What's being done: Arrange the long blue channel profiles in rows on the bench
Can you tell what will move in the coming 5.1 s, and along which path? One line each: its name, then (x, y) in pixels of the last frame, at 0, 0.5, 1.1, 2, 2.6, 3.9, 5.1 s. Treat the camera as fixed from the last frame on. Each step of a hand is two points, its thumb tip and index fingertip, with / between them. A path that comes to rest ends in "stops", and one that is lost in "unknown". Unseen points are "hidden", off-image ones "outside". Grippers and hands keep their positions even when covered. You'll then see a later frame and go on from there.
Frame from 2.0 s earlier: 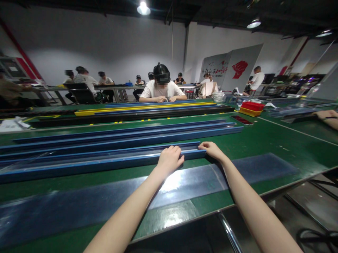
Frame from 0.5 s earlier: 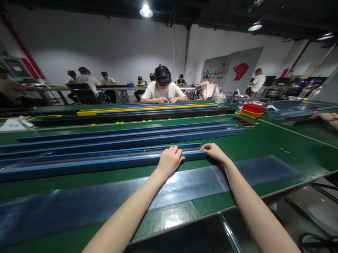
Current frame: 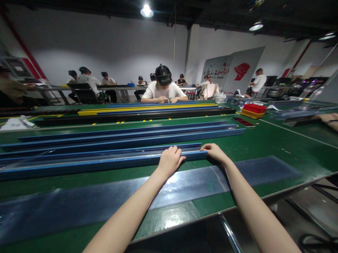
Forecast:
long blue channel profile: (107, 162) (106, 162) (105, 162) (104, 162) (104, 163) (104, 162) (99, 163)
left hand: (184, 158)/(179, 156) (182, 158)/(178, 157) (172, 160)/(169, 156) (174, 159)/(168, 158) (174, 159)/(173, 157) (174, 160)/(172, 157) (167, 159)/(165, 157)
right hand: (203, 151)/(201, 153) (204, 152)/(201, 153) (203, 152)/(201, 153) (203, 151)/(201, 153) (203, 151)/(201, 153) (202, 148)/(202, 151) (183, 147)/(187, 153)

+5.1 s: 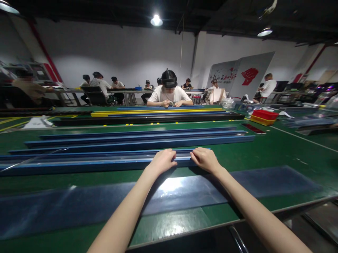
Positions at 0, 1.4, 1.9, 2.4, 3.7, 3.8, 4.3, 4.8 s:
long blue channel profile: (112, 163) (105, 162) (106, 162) (109, 162) stops
left hand: (176, 163)/(174, 161) (169, 162)/(164, 160) stops
right hand: (191, 152)/(196, 158) (178, 149)/(180, 155) (184, 148)/(185, 154) (190, 147)/(191, 155) (192, 147)/(193, 154) (191, 148)/(193, 154) (179, 154)/(182, 158) (180, 159)/(184, 160)

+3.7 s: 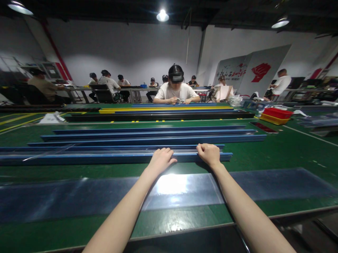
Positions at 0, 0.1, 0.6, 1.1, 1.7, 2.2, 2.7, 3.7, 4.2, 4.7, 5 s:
long blue channel profile: (118, 157) (118, 158) (118, 158) (118, 157) (118, 157) (118, 158) (122, 157) (122, 157) (127, 157) stops
right hand: (199, 145)/(199, 152) (198, 145)/(199, 152) (186, 152)/(188, 155) (186, 157)/(190, 157) (185, 157)/(190, 157) (185, 157)/(189, 157) (198, 156)/(202, 156) (183, 156)/(189, 157) (194, 155)/(200, 156) (194, 155)/(197, 156) (189, 156)/(191, 154)

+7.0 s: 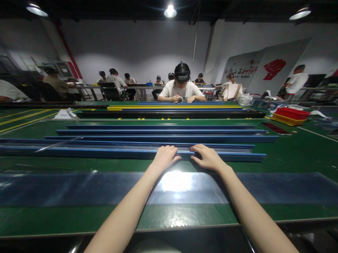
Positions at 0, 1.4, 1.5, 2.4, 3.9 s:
right hand: (193, 157)/(190, 152) (194, 155)/(198, 157) (194, 156)/(198, 156) (194, 155)/(199, 155) (189, 154)/(193, 155)

